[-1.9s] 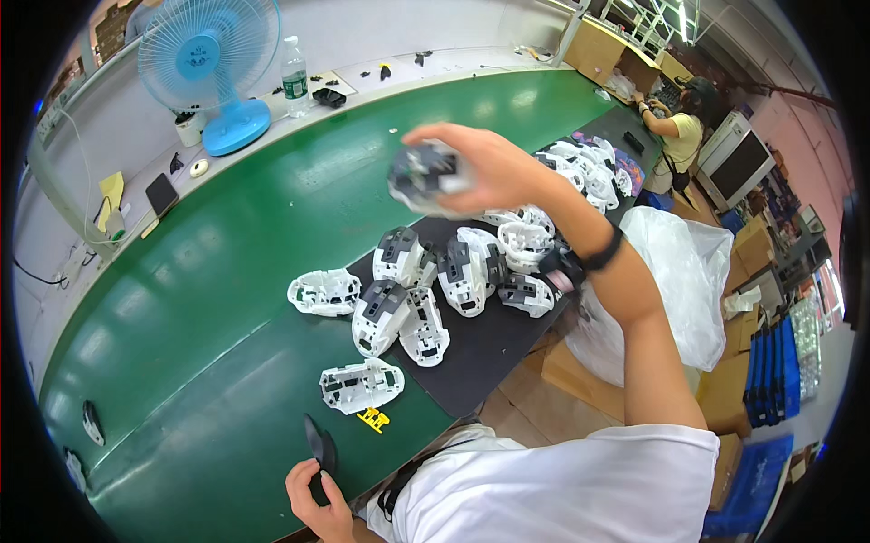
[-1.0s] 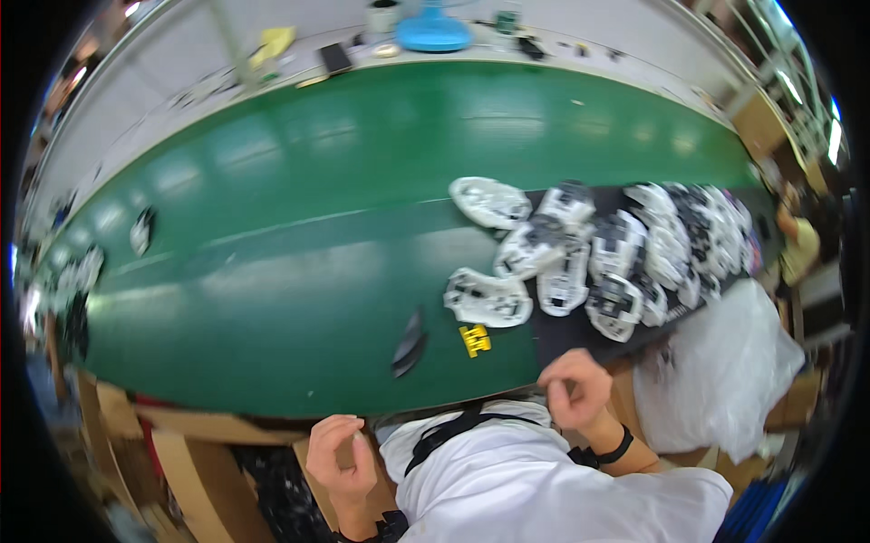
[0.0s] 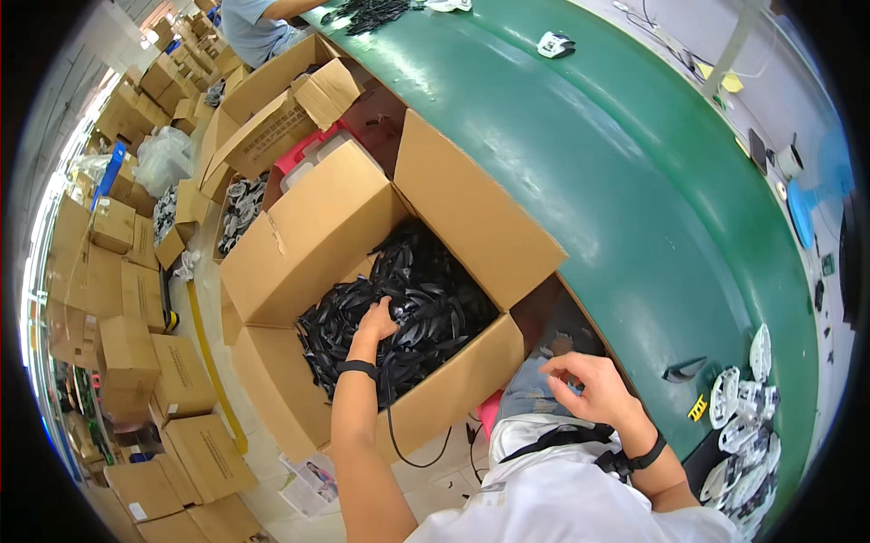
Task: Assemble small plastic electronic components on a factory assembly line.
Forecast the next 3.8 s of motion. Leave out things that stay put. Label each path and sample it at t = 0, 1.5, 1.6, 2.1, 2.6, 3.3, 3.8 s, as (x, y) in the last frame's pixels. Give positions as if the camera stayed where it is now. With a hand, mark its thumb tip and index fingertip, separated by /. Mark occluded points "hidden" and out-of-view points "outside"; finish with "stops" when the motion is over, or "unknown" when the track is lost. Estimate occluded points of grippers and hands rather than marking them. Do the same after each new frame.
crumpled clear plastic wrap: hidden (352, 286) (368, 315) (398, 353) (360, 374) (383, 353) (397, 341)
left hand: (396, 327)/(389, 300) (341, 310)/(335, 312) (349, 304)/(346, 306) (403, 322)/(422, 292) (372, 342)/(375, 335) (330, 363)/(330, 356) (403, 324)/(392, 322)
right hand: (555, 383)/(551, 372) (552, 388)/(547, 374) (553, 389)/(548, 375) (549, 392)/(544, 378) (550, 393)/(544, 377) (549, 396)/(544, 380) (545, 399)/(542, 380)

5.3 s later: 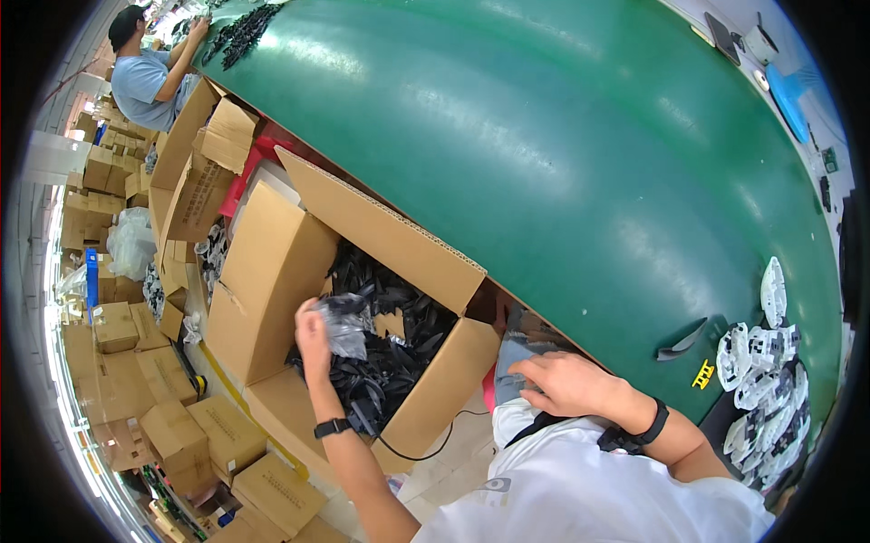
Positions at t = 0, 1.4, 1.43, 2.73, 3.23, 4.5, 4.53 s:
crumpled clear plastic wrap: (344, 324) (389, 339) (388, 338) (358, 365) (339, 389) (322, 351) (326, 355)
left hand: (314, 318)/(318, 319) (400, 302)/(384, 297) (400, 301)/(385, 298) (354, 339)/(351, 339) (325, 374)/(326, 370) (309, 347)/(308, 350) (308, 351)/(307, 354)

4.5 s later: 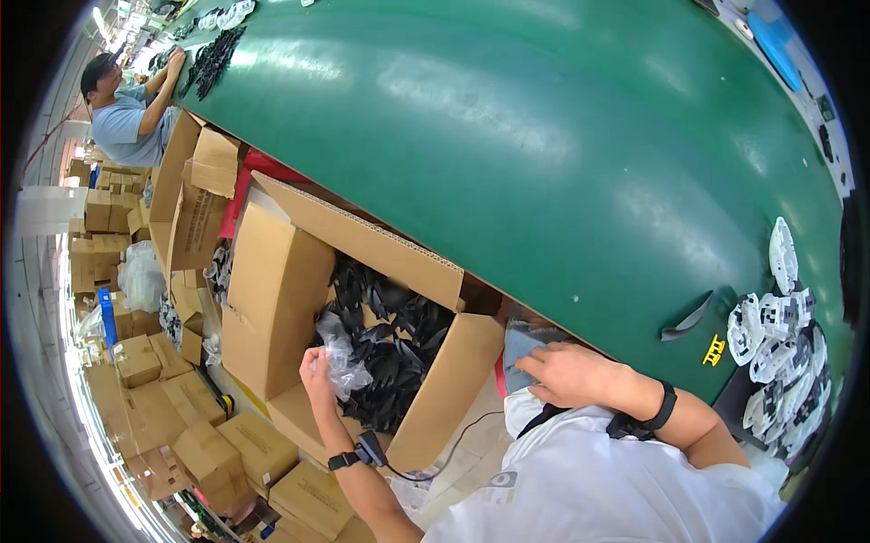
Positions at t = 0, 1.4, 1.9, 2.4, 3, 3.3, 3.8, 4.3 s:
crumpled clear plastic wrap: (341, 357) (348, 395) (364, 308) (377, 349) (364, 384) (375, 389) (379, 362) (367, 317)
left hand: (323, 355)/(323, 357) (363, 370)/(361, 358) (402, 295)/(398, 284) (371, 334)/(373, 338) (352, 385)/(349, 381) (379, 379)/(372, 376) (381, 339)/(371, 338) (347, 299)/(345, 298)

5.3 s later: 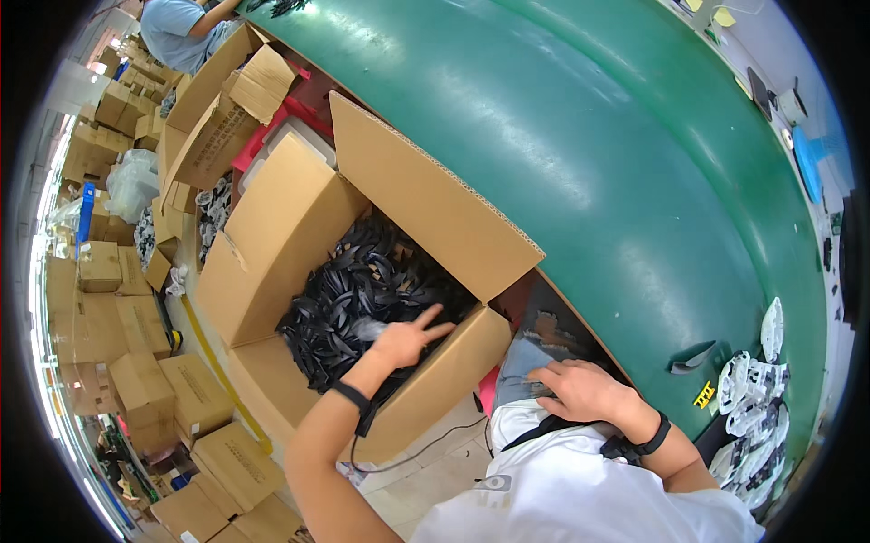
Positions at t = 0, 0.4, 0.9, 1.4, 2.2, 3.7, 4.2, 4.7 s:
crumpled clear plastic wrap: (367, 330) (285, 310) (381, 327) (413, 310) (378, 320) (329, 398) (323, 413) (334, 412)
left hand: (414, 340)/(442, 316) (329, 305)/(346, 279) (446, 325)/(429, 308) (465, 299)/(460, 295) (369, 313)/(363, 318) (383, 394)/(370, 379) (365, 403)/(342, 367) (376, 397)/(360, 378)

